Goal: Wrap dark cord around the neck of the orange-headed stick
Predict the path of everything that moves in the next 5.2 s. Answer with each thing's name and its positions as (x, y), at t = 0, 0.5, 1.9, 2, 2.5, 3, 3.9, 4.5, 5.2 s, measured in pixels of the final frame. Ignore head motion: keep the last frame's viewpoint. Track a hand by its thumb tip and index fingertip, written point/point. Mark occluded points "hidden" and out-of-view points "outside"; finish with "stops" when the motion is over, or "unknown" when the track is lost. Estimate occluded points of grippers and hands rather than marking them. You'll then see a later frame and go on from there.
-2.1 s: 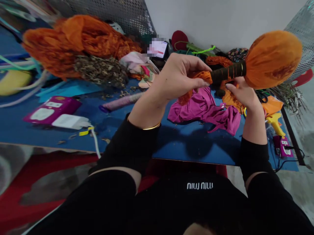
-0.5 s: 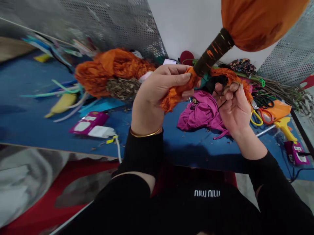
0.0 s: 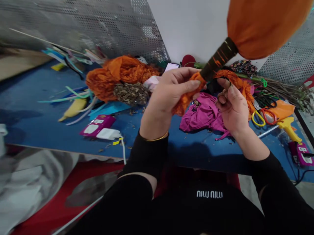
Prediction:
stick with orange cloth head: (200, 78) (218, 88) (220, 90) (219, 90) (218, 92) (215, 93) (216, 93) (209, 96) (215, 91)
thin dark cord: (221, 95) (226, 94) (225, 104) (224, 105) (222, 105) (220, 104) (218, 106) (217, 107) (221, 103)
left hand: (205, 86)/(206, 80) (215, 96)/(218, 77) (215, 90)/(214, 93) (214, 90)/(212, 92) (212, 89)/(213, 91) (207, 94)/(210, 93) (210, 94)/(218, 73) (211, 107)/(203, 105) (217, 97)/(214, 94)
right hand: (227, 84)/(218, 90) (219, 84)/(226, 96) (224, 81)/(226, 93) (223, 81)/(225, 93) (219, 83)/(223, 95) (214, 86)/(218, 95) (213, 88)/(222, 104) (211, 89)/(222, 105) (216, 83)/(224, 97)

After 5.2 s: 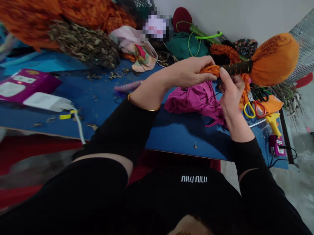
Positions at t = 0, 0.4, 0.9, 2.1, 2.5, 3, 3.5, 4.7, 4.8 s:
stick with orange cloth head: (216, 71) (215, 58) (216, 64) (219, 85) (221, 86) (214, 69) (214, 72) (217, 65) (217, 66)
thin dark cord: (219, 88) (220, 79) (220, 75) (232, 75) (230, 83) (248, 65) (235, 78) (228, 78) (228, 78)
left hand: (217, 79)/(213, 75) (213, 66)/(204, 69) (211, 67)/(209, 68) (216, 86)/(214, 81) (218, 85)/(223, 75) (212, 72)/(216, 65) (209, 76)/(215, 73) (215, 70)/(216, 67) (214, 71)/(215, 68)
right hand: (220, 61)/(223, 81) (231, 62)/(220, 72) (208, 87)/(205, 93) (248, 58)/(226, 69) (242, 57)/(226, 73) (264, 57)/(255, 71) (244, 71)/(241, 86) (245, 63)/(229, 81) (242, 64)/(226, 82)

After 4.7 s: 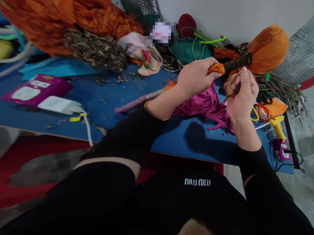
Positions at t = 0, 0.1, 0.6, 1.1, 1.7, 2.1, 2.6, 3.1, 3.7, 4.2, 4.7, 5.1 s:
stick with orange cloth head: (221, 69) (221, 69) (221, 85) (218, 92) (222, 92) (223, 90) (222, 83) (225, 71) (220, 64) (222, 70) (221, 81) (221, 88)
thin dark cord: (232, 82) (232, 82) (234, 87) (238, 85) (239, 86) (244, 82) (283, 73) (262, 74) (232, 75) (233, 84) (236, 84) (234, 87)
left hand: (218, 74)/(219, 71) (217, 74)/(219, 72) (218, 86)/(218, 82) (217, 90)/(225, 88) (222, 92)/(231, 90) (224, 90)/(229, 92) (219, 83)/(225, 79) (224, 77)/(227, 69) (220, 70)/(223, 65) (220, 73)/(223, 70) (218, 85)/(221, 84) (218, 90)/(223, 86)
right hand: (249, 68)/(232, 85) (247, 69)/(230, 86) (262, 48)/(242, 75) (264, 48)/(242, 73) (268, 48)/(242, 73) (256, 53)/(252, 72) (298, 69)/(296, 80) unknown

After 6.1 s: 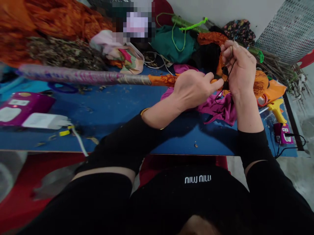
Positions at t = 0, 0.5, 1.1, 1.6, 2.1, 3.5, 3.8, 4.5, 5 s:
stick with orange cloth head: (213, 83) (193, 56) (198, 47) (204, 52) (206, 58) (210, 74) (212, 78) (196, 66) (194, 46)
thin dark cord: (230, 67) (245, 43) (220, 51) (210, 60) (211, 63) (217, 61) (219, 66) (259, 45) (207, 58)
left hand: (209, 83)/(217, 83) (187, 59)/(195, 54) (199, 52)/(202, 51) (200, 59)/(203, 56) (201, 65)/(205, 60) (208, 78)/(211, 66) (212, 80)/(215, 71) (192, 68)/(198, 61) (199, 55)/(200, 47)
right hand: (228, 37)/(229, 51) (269, 39)/(266, 53) (216, 58)/(211, 59) (213, 62)/(203, 73) (214, 61)/(202, 74) (221, 40)/(219, 59) (219, 40)/(218, 62) (279, 32)/(273, 47) (202, 67)/(199, 64)

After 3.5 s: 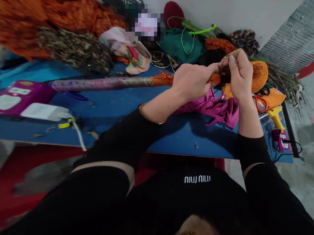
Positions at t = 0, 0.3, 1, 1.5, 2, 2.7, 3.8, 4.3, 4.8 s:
stick with orange cloth head: (215, 78) (217, 82) (203, 70) (206, 53) (212, 60) (210, 66) (214, 78) (216, 79) (203, 66)
thin dark cord: (224, 67) (226, 72) (262, 56) (215, 64) (220, 73) (225, 60) (224, 67) (226, 69) (255, 55)
left hand: (214, 82)/(216, 71) (217, 84)/(220, 76) (199, 72)/(205, 65) (210, 61)/(211, 54) (209, 66)/(211, 62) (207, 70)/(210, 66) (215, 80)/(217, 68) (218, 78)/(218, 73) (201, 69)/(204, 62)
right hand: (232, 49)/(226, 66) (228, 49)/(224, 68) (282, 46)/(275, 58) (210, 72)/(206, 68) (240, 54)/(222, 79) (231, 51)/(217, 77) (226, 53)/(217, 57) (224, 50)/(217, 62) (272, 47)/(268, 59)

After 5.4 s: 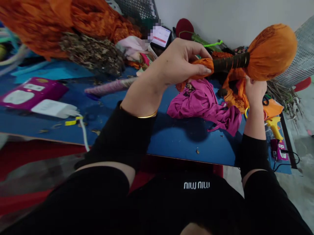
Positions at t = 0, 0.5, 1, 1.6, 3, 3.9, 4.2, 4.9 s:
stick with orange cloth head: (210, 66) (213, 64) (214, 63) (208, 55) (217, 76) (217, 87) (218, 87) (216, 84)
thin dark cord: (238, 70) (220, 75) (241, 66) (243, 67) (226, 81) (227, 78) (224, 79) (234, 76)
left hand: (210, 71)/(213, 67) (218, 72)/(216, 66) (218, 69)/(215, 65) (216, 66)/(210, 57) (220, 84)/(219, 78) (214, 94)/(215, 92) (214, 93)/(216, 88) (210, 87)/(219, 80)
right hand: (243, 75)/(247, 79) (220, 77)/(216, 89) (248, 73)/(248, 71) (256, 85)/(254, 83) (231, 76)/(217, 91) (229, 68)/(222, 82) (230, 62)/(223, 76) (245, 60)/(239, 77)

